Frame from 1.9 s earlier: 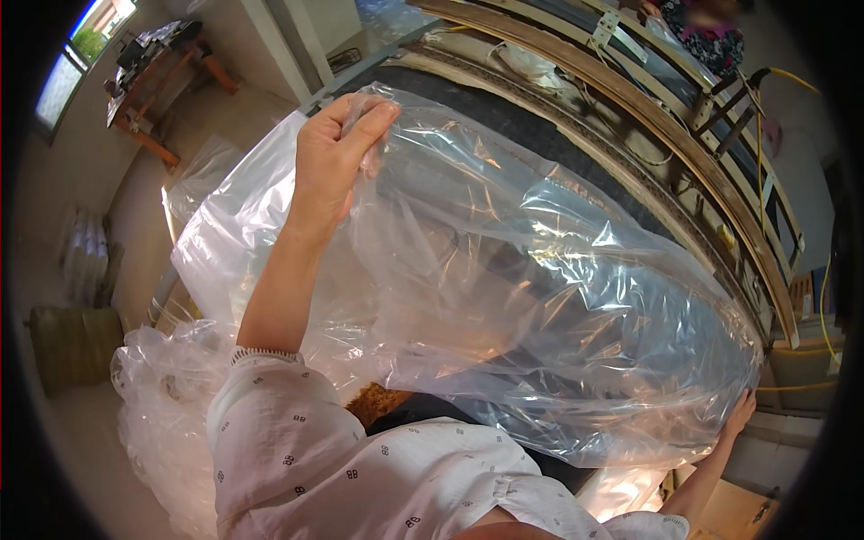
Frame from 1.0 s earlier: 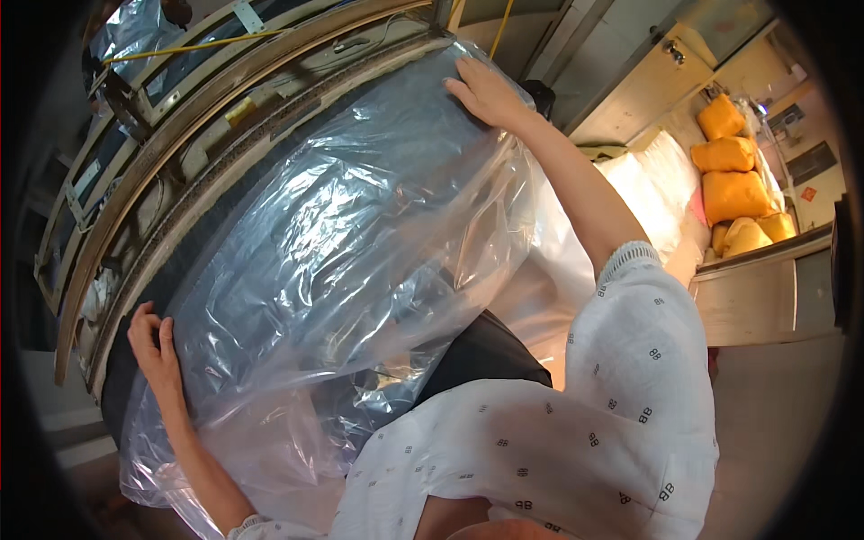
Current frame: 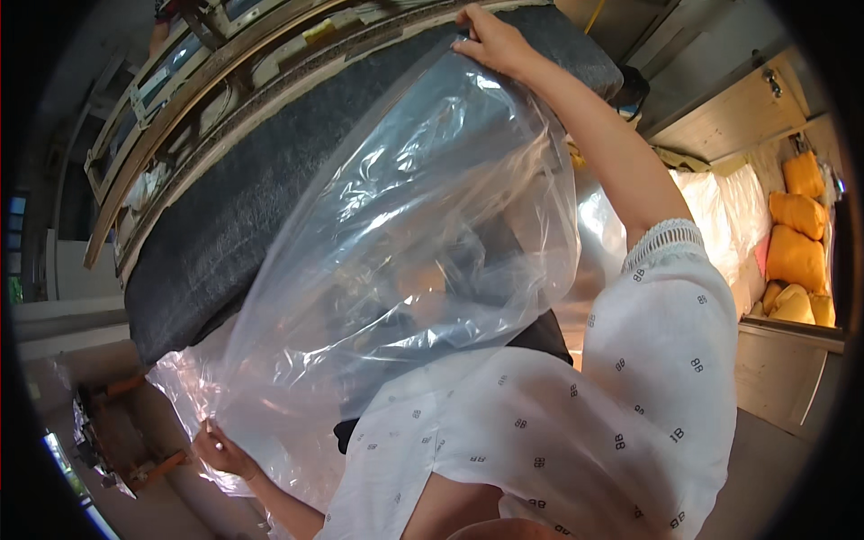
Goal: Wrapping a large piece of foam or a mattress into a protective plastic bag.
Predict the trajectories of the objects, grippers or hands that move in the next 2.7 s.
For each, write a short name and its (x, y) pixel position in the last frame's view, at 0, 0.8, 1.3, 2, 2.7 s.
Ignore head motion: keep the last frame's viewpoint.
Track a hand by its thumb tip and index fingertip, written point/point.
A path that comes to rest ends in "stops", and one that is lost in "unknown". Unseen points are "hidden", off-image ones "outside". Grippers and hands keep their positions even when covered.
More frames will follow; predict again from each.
large clear plastic sheet: (398, 243) (328, 198) (323, 201) (325, 196) (357, 214)
left hand: (209, 426)/(202, 420) (133, 245)/(133, 246) (136, 234)/(137, 243) (116, 270)/(118, 268) (282, 340)/(284, 321)
right hand: (460, 38)/(463, 28) (462, 3)/(468, 1) outside (449, 35)/(465, 27) (473, 23)/(481, 26)

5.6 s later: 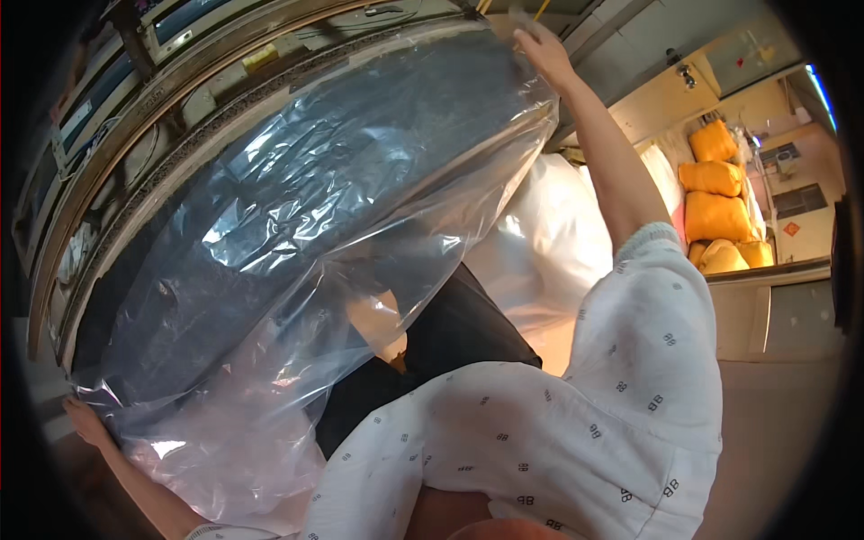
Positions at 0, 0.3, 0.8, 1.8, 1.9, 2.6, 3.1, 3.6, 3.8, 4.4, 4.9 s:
large clear plastic sheet: (304, 236) (298, 235) (284, 243) (308, 178) (305, 179) (317, 176) (291, 278) stops
large clear plastic sheet: hidden hidden hidden (535, 257) (537, 260) (552, 285) (609, 291) (586, 282) (599, 290) (283, 430) (264, 392)
left hand: (76, 391)/(72, 393) (73, 407)/(66, 407) (64, 335)/(58, 338) (146, 273)/(137, 243) (142, 275)/(132, 245) (142, 264)/(134, 238) (452, 270)/(456, 216) (557, 333)/(544, 324) (517, 320)/(506, 307) (152, 399)/(138, 409) (119, 410)/(111, 398)
right hand: (523, 41)/(529, 36) (467, 59)/(486, 48) (493, 51)/(500, 37) (504, 215)/(512, 218) (513, 221)/(529, 226) (632, 362)/(632, 361) (558, 264)/(551, 258) (615, 256)/(611, 234) (709, 245)/(701, 233) (273, 448)/(218, 409) (255, 323)/(203, 296)

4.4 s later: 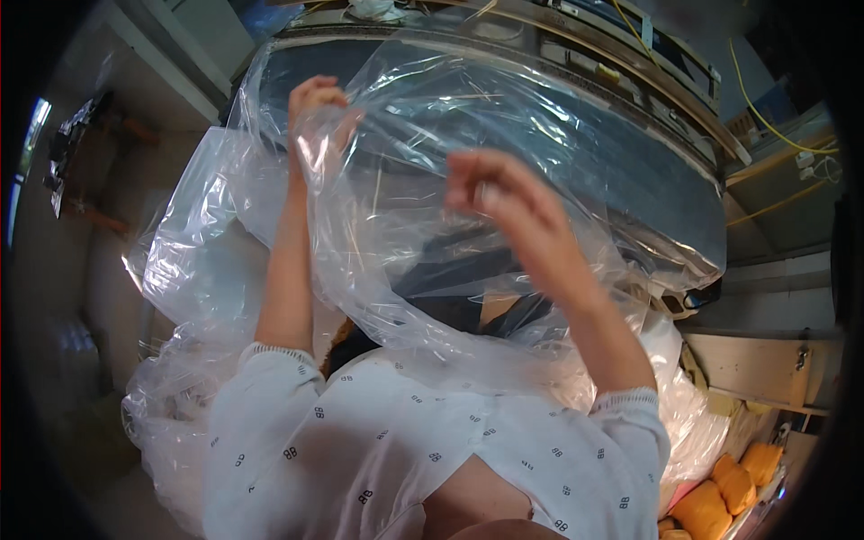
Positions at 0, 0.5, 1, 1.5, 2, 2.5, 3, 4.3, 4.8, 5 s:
large clear plastic sheet: (439, 229) (425, 211) (435, 193) (434, 191) (400, 185) (392, 177) (392, 178) (550, 227) (517, 221) (508, 226)
left hand: (358, 113)/(342, 102) (314, 88)/(318, 77) (405, 46)/(401, 51) (406, 39)/(402, 42) (276, 60)/(273, 58) (264, 62)/(259, 60) (259, 57)/(257, 55) (211, 90)/(206, 92) (190, 88)/(187, 89) (154, 99)/(157, 100)
right hand: (479, 207)/(463, 156) (481, 176)/(476, 125) (479, 179)/(482, 123) (483, 161)/(496, 100) (593, 171)/(590, 184) (588, 166)/(590, 164) (580, 151)/(579, 159) (706, 238)/(718, 230) (659, 204)/(666, 181) (652, 215)/(660, 197)

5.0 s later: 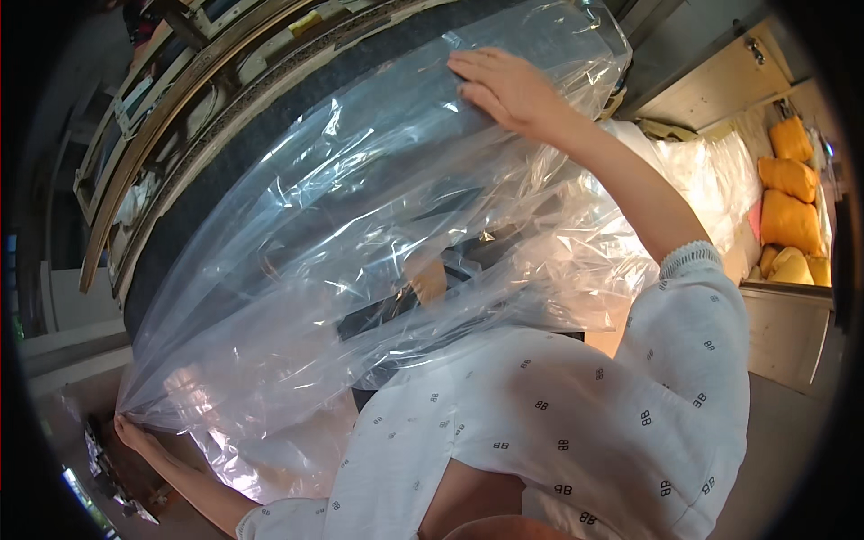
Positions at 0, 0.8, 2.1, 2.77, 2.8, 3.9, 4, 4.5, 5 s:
large clear plastic sheet: (378, 229) (316, 248) (309, 224) (384, 201) (382, 203) (390, 217) (388, 221) (365, 215) (338, 208)
left hand: (118, 410)/(120, 406) (119, 313)/(116, 313) (123, 302)/(120, 301) (119, 318)/(114, 315) (126, 296)/(122, 290) (160, 397)/(158, 393) (171, 415)/(166, 410) (164, 409)/(162, 401) (131, 254)/(133, 254)
right hand: (470, 89)/(461, 62) outside outside (521, 44)/(531, 17) (519, 40)/(532, 15) (473, 56)/(462, 25) (468, 47)/(456, 21) outside outside

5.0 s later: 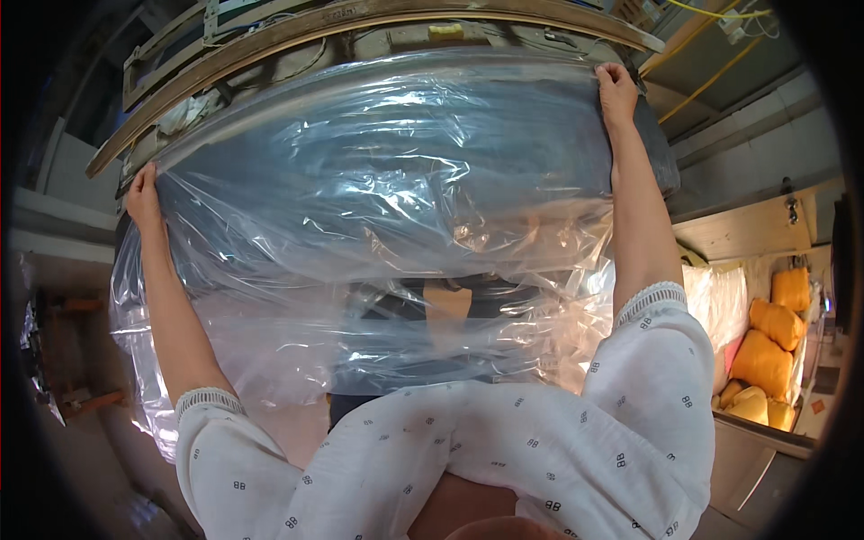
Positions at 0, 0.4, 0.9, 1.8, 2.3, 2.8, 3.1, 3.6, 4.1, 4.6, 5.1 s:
large clear plastic sheet: (391, 223) (393, 216) (394, 214) (343, 237) (275, 280) (221, 324) (238, 317) (323, 350) (338, 343) (330, 359) (325, 378)
left hand: (149, 165)/(150, 164) (156, 157)/(151, 167) (147, 166)/(144, 170) (288, 157)/(264, 122) (183, 340)/(183, 332) (140, 341)/(132, 301) (305, 384)/(290, 321) (270, 186)/(273, 149) (311, 230)/(301, 190) (310, 263)/(300, 241) (311, 296)/(284, 239)
right hand: (599, 67)/(600, 68) (600, 65)/(614, 71) (616, 60)/(618, 76) (574, 180)/(562, 142) (550, 136)/(544, 127) (237, 215)/(232, 203) (175, 200)/(192, 158) (347, 245)/(345, 215) (396, 230)/(404, 212) (384, 274)/(382, 251) (355, 266)/(357, 242)

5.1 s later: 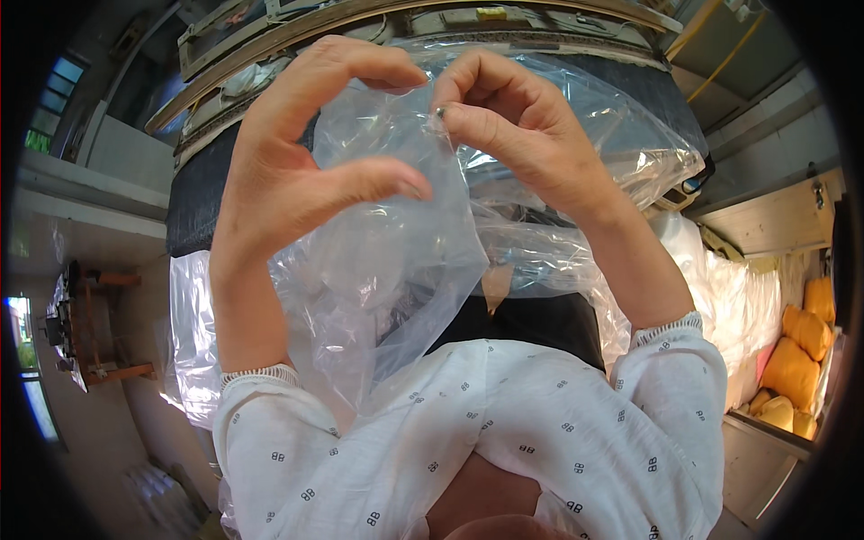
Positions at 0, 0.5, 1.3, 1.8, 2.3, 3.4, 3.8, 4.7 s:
large clear plastic sheet: (405, 236) (382, 252) (407, 215) (508, 232) (601, 226) (419, 220) (426, 208) (406, 212)
left hand: (414, 137)/(404, 86) (377, 121)/(373, 97) (165, 93)/(157, 75) (186, 149)/(182, 147) (219, 133)/(214, 129) (181, 162)/(182, 166) (181, 154)/(183, 155) (194, 148)/(190, 148)
right hand: (447, 126)/(446, 116) (416, 169)/(403, 140) (457, 295)/(455, 297) (631, 404)/(632, 400) (811, 233)/(810, 233) (638, 56)/(630, 42) (364, 280)/(345, 264) (796, 197)/(798, 171)

